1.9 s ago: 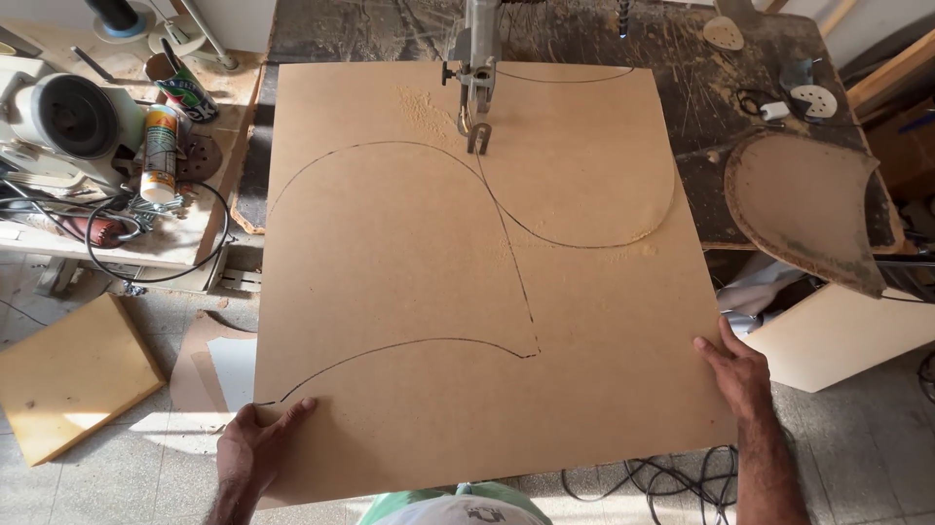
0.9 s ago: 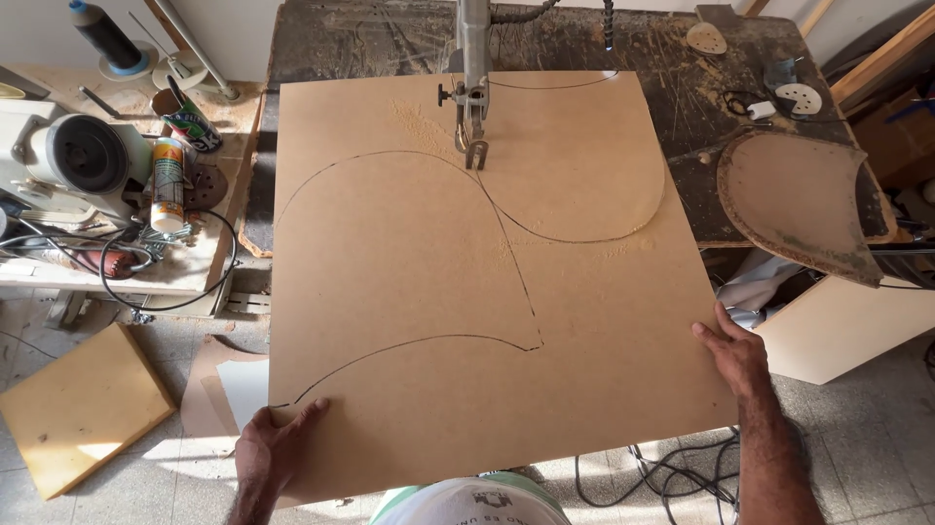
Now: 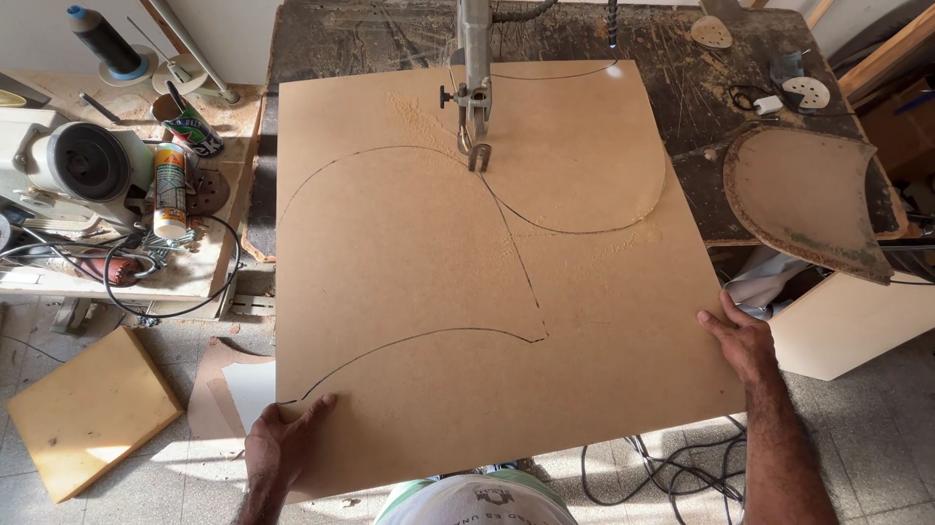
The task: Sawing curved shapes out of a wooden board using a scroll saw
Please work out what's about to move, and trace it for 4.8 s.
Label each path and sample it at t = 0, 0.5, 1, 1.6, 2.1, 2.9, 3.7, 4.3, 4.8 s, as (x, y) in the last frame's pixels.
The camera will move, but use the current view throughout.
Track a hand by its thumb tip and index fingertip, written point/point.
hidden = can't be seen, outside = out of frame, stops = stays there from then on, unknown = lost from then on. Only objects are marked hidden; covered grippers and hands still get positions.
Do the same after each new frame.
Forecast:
large tan wooden board with drawn curves: (482, 249) (476, 243) (471, 238) (470, 231) (468, 225) (463, 214) (456, 206) (453, 202) (452, 196)
left hand: (328, 397)/(304, 425) (317, 385)/(292, 414) (312, 375)/(288, 405) (309, 366)/(284, 397) (304, 348)/(272, 380) (292, 335)/(264, 365) (272, 302)/(243, 329) (266, 288)/(233, 313) (263, 281)/(228, 305)
right hand: (700, 315)/(723, 297) (694, 315)/(718, 298) (690, 316)/(714, 299) (685, 313)/(710, 297) (682, 312)/(703, 297) (670, 316)/(699, 300) (646, 343)/(687, 323) (639, 345)/(680, 327) (634, 342)/(675, 324)

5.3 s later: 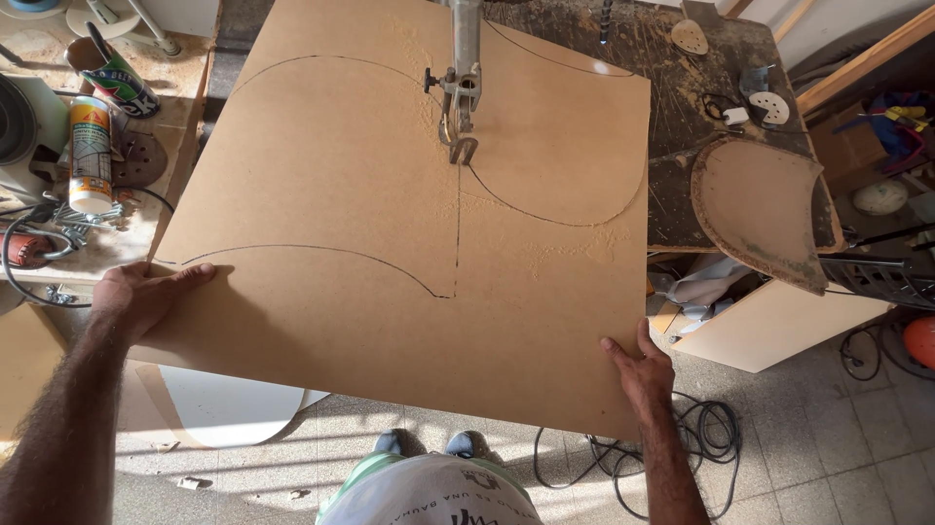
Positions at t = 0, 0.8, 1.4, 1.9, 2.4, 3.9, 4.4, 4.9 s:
large tan wooden board with drawn curves: (431, 185) (433, 178) (433, 172) (434, 167) (434, 163) (432, 145) stops
left hand: (212, 268)/(174, 293) (224, 273)/(187, 301) (227, 271)/(190, 299) (230, 269)/(197, 299) (235, 277)/(203, 309) (239, 266)/(207, 299) (237, 262)/(206, 293) (238, 259)/(205, 291)
right hand: (605, 341)/(643, 324) (612, 320)/(649, 304) (615, 309)/(649, 293) (616, 299)/(649, 282) (620, 286)/(651, 268) (618, 261)/(647, 242) stops

